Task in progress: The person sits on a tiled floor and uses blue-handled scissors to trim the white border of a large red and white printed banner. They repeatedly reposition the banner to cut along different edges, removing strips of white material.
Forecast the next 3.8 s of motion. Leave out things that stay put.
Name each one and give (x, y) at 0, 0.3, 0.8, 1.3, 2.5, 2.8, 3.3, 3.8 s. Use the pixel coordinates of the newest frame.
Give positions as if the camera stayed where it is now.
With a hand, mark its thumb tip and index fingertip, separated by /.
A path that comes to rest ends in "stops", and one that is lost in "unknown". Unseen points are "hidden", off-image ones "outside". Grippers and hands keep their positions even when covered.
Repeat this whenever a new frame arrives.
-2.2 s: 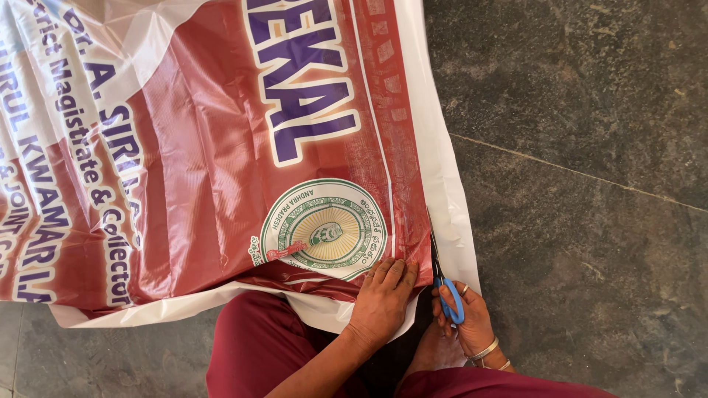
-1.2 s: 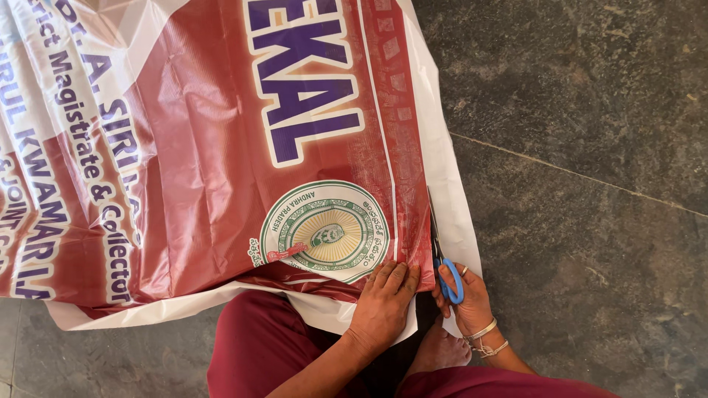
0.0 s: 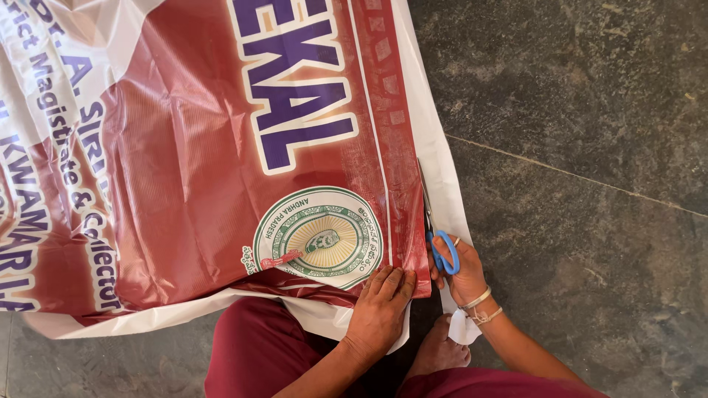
blue-handled scissors: (433, 230) (431, 228) (429, 215) (430, 213) (462, 240) (461, 228) (471, 228) (476, 220)
red and white printed banner: (216, 155) (214, 155) (215, 157) (222, 159) (244, 196) (245, 198) (256, 202) (260, 205)
left hand: (403, 301)/(409, 271) (403, 301)/(409, 273) (402, 303)/(407, 275) (417, 302)/(409, 279) (442, 313)/(433, 275) (445, 317)/(436, 279) (453, 319)/(445, 281) (459, 319)/(450, 281)
right hand: (436, 234)/(428, 243) (435, 229)/(429, 241) (432, 216)/(425, 229) (430, 214)/(422, 225) (471, 253)/(456, 260) (473, 242)/(456, 251) (481, 242)/(465, 251) (489, 232)/(468, 243)

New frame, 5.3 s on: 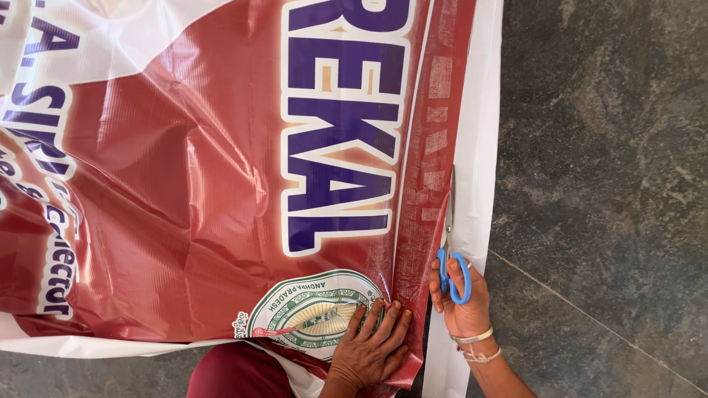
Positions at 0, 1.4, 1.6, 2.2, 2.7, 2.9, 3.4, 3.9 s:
blue-handled scissors: (449, 245) (455, 201) (456, 196) (462, 178) (465, 157) (467, 152) (469, 146) (504, 125)
red and white printed banner: (234, 175) (238, 162) stops
right hand: (455, 260)/(436, 265) (462, 216)/(441, 224) (461, 210)/(443, 219) (467, 188)/(449, 198) (470, 167)/(452, 180) (472, 160)/(456, 174) (473, 153)/(457, 166) (488, 141)/(481, 149)

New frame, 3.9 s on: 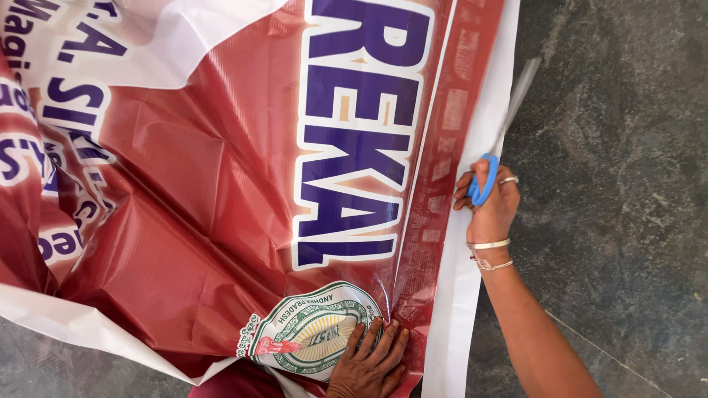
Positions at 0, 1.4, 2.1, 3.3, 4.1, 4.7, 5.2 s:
blue-handled scissors: (496, 149) hidden (422, 222) (520, 139) (469, 160) (431, 175) (422, 205)
red and white printed banner: (241, 177) (340, 131) (350, 84) (360, 74) (408, 70) (461, 65) (456, 91)
left hand: (414, 362)/(413, 321) (457, 303)/(458, 261) (357, 271)/(318, 259) (265, 168)/(218, 172) (334, 241)/(333, 249) (480, 279)/(475, 272) (388, 209)/(366, 219)

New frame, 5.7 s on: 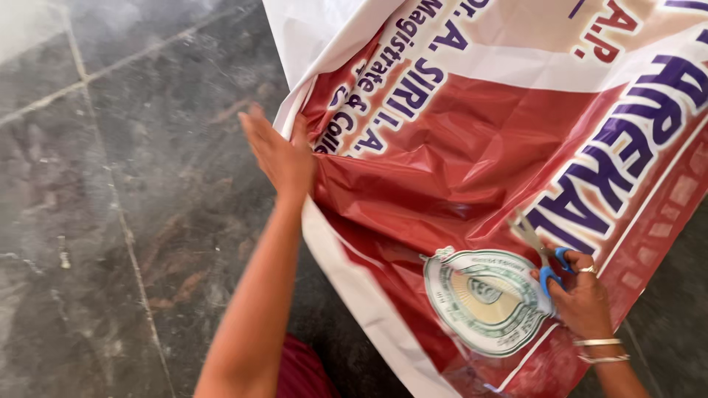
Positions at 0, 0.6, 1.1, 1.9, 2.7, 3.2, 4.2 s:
blue-handled scissors: (545, 259) (657, 208) (569, 137) (674, 283) (540, 136) (674, 225) (103, 172)
red and white printed banner: (487, 166) (460, 177) (454, 178) (527, 183) (416, 145) (502, 142) (379, 77)
left hand: (300, 121)/(255, 105) (303, 220)/(282, 181) (280, 241)/(264, 208) (411, 160)/(404, 129) (323, 257)/(280, 259) (403, 272)/(392, 257) (450, 240)/(425, 216)
right hand: (545, 266)/(559, 251) (614, 171)/(643, 169) (551, 146)/(589, 125) (643, 268)/(684, 267) (521, 161)/(547, 151) (619, 199)/(644, 204) (112, 170)/(99, 141)

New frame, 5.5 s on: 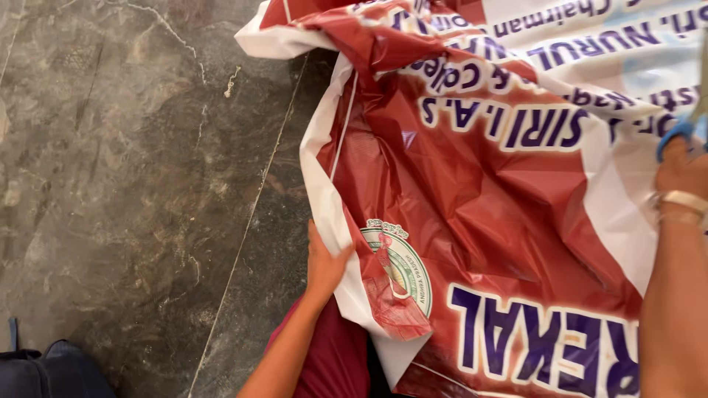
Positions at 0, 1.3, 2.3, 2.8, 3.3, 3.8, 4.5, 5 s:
blue-handled scissors: (690, 124) (640, 205) (564, 209) (547, 175) (530, 140) (580, 246) (532, 303) (395, 383)
red and white printed banner: (498, 182) (516, 176) (486, 197) (478, 200) (472, 203) (475, 217) (480, 210) (456, 214)
left hand: (347, 239)/(311, 212) (355, 26)/(352, 27) (365, 151)/(355, 121) unknown
right hand: (634, 138)/(680, 124) (609, 183)/(635, 172) (561, 224)/(581, 211) unknown

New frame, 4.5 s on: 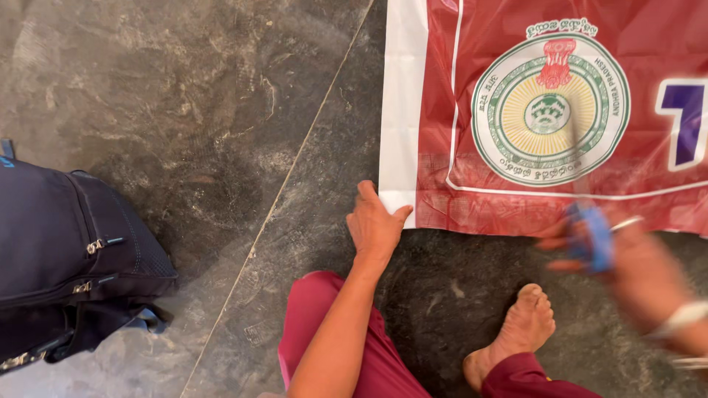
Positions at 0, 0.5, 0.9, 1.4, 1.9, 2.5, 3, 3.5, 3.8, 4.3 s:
blue-handled scissors: (584, 216) (417, 282) (409, 282) (404, 267) (344, 220) (402, 276) (399, 256) (398, 256) (394, 260) (394, 251)
red and white printed banner: (548, 116) (527, 115) (507, 130) (499, 126) (481, 103) (494, 120) (490, 128) (489, 126) (493, 127) (496, 125)
left hand: (408, 205)/(373, 188) (395, 189)/(390, 190) (385, 194)/(381, 195) (376, 180)/(369, 188) (344, 156)/(340, 170) (380, 186)/(377, 185) (390, 197)/(391, 189) (389, 200)/(390, 191) (386, 202)/(387, 195) (384, 206)/(382, 203)
right hand: (584, 237)/(569, 234) (421, 296)/(404, 297) (412, 293)/(398, 294) (407, 277)/(393, 282) (362, 237)/(342, 249) (406, 285)/(387, 294) (404, 264)/(381, 273) (401, 268)/(382, 276) (396, 268)/(378, 278) (396, 260)/(380, 269)

